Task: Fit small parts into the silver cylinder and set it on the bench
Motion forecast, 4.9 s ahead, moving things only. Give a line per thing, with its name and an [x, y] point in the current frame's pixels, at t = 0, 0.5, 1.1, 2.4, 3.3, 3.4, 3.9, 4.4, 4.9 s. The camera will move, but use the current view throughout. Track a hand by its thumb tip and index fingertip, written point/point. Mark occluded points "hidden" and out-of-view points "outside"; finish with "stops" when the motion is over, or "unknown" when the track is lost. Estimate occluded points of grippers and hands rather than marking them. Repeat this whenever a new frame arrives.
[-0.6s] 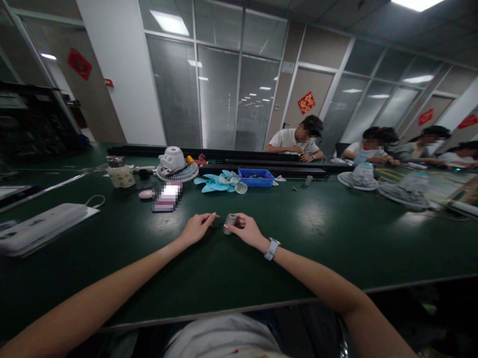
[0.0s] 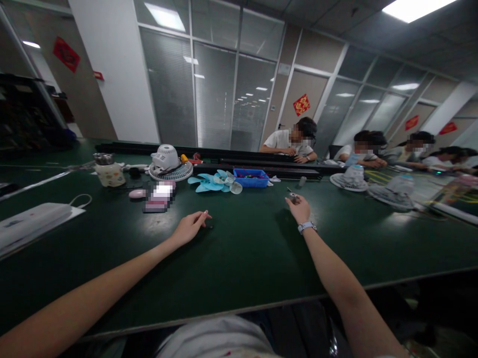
silver metal cylinder: [294, 200] [300, 203] [300, 203] [300, 203] [266, 202] [245, 210] [221, 231] stops
left hand: [207, 212]/[211, 218] [205, 210]/[204, 211] [204, 210]/[202, 211] [204, 211]/[203, 212] [207, 214]/[205, 212] [209, 214]/[206, 212] [220, 227]/[222, 222] [216, 219]/[215, 219] [220, 225]/[219, 224]
right hand: [286, 199]/[292, 197] [257, 203]/[263, 188] [220, 235]/[207, 235] [302, 199]/[296, 193] [262, 206]/[265, 197] [242, 214]/[243, 203] [217, 242]/[216, 224] [215, 245]/[215, 228] [215, 245]/[215, 230]

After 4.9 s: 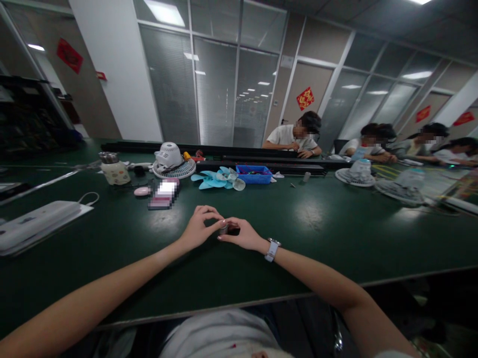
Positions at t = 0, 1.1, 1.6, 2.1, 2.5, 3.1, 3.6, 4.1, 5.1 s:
silver metal cylinder: [223, 230] [225, 227] [234, 216] [235, 215] [237, 213] [237, 212] [238, 211] [238, 211] [234, 216]
left hand: [224, 221]/[223, 220] [211, 210]/[213, 214] stops
right hand: [219, 241]/[219, 226] [224, 226]/[220, 222] [235, 208]/[229, 211] [238, 208]/[231, 210] [242, 205]/[233, 209] [240, 205]/[233, 209] [242, 206]/[235, 206] [244, 204]/[237, 206] [237, 210]/[233, 208]

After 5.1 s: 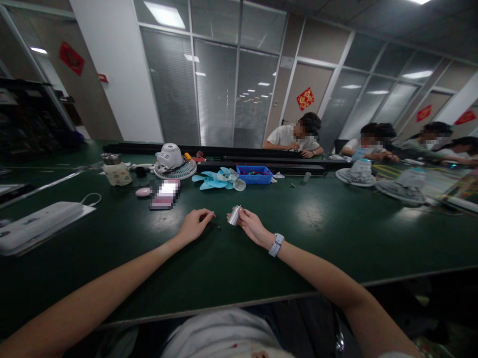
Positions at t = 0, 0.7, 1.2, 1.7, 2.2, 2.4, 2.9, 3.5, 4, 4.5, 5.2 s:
silver metal cylinder: [235, 216] [234, 218] [235, 216] [259, 198] [301, 200] stops
right hand: [237, 210]/[234, 208] [235, 213]/[232, 210] [237, 210]/[234, 209] [256, 200]/[257, 195] [297, 193]/[302, 193] [293, 196]/[302, 191] [296, 199]/[306, 190] [237, 218]/[229, 211] [231, 223]/[223, 222] [308, 190]/[307, 186] [304, 194]/[303, 191]

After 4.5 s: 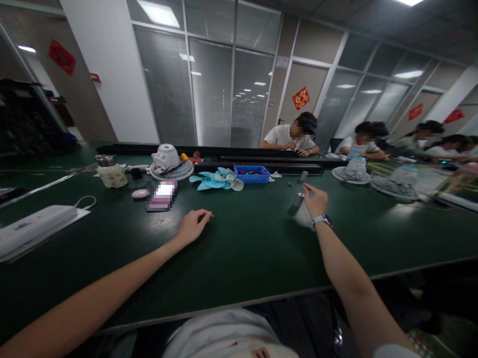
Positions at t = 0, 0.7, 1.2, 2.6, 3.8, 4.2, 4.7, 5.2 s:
silver metal cylinder: [298, 200] [298, 200] [298, 200] [223, 229] [262, 195] [299, 195] stops
left hand: [210, 213]/[213, 217] [211, 214]/[213, 217] [211, 214]/[213, 218] [215, 217]/[217, 218] [210, 214]/[212, 215] [210, 214]/[212, 215] [205, 209]/[208, 210] [203, 208]/[205, 207]
right hand: [305, 188]/[304, 185] [301, 193]/[300, 190] [294, 199]/[300, 195] [218, 240]/[217, 226] [260, 193]/[259, 194] [293, 194]/[297, 193] [268, 194]/[276, 182] [219, 235]/[209, 224]

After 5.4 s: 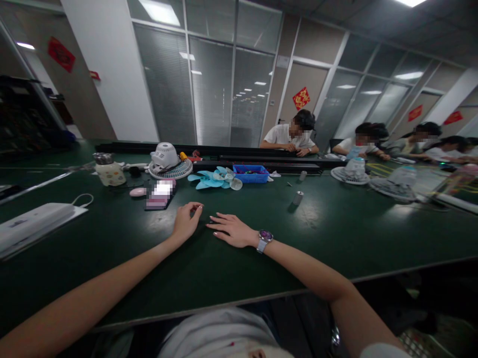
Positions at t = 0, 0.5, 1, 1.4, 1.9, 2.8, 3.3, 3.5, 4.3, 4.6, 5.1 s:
silver metal cylinder: [298, 198] [298, 198] [298, 198] [298, 198] [298, 198] [298, 198] [293, 197] [258, 199] [222, 228] [221, 227] [225, 224]
left hand: [201, 207]/[203, 207] [201, 208]/[204, 208] [202, 208]/[205, 208] [202, 208]/[205, 209] [202, 208]/[205, 209] [202, 208]/[204, 208] [202, 208]/[203, 207] [205, 209]/[205, 207] [223, 221]/[224, 220] [213, 214]/[214, 214] [214, 221]/[215, 217]
right hand: [215, 235]/[206, 226] [224, 222]/[219, 220] [294, 186]/[294, 182] [301, 191]/[301, 189] [302, 192]/[301, 189] [295, 195]/[303, 188] [286, 195]/[292, 194] [255, 201]/[259, 196] [219, 237]/[220, 225] [218, 237]/[219, 224] [223, 226]/[225, 216]

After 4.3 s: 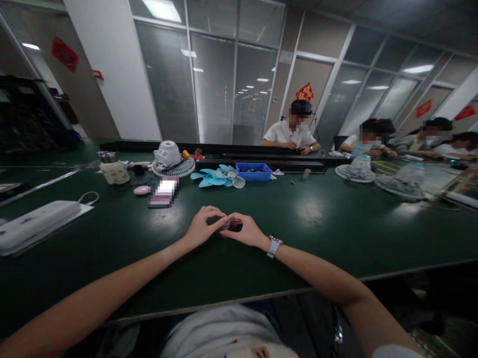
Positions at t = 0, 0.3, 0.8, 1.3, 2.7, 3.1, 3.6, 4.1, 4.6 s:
silver metal cylinder: [225, 226] [224, 225] [228, 222] [304, 194] stops
left hand: [226, 219]/[227, 218] [216, 212]/[217, 212] [217, 219]/[218, 215] [211, 210]/[214, 213] [208, 207]/[207, 206] stops
right hand: [222, 235]/[223, 223] [222, 235]/[222, 222] [226, 224]/[227, 214] [296, 192]/[302, 190] [227, 227]/[217, 228] [241, 213]/[230, 211] [309, 188]/[306, 184] [309, 190]/[305, 188] [306, 191]/[307, 186]

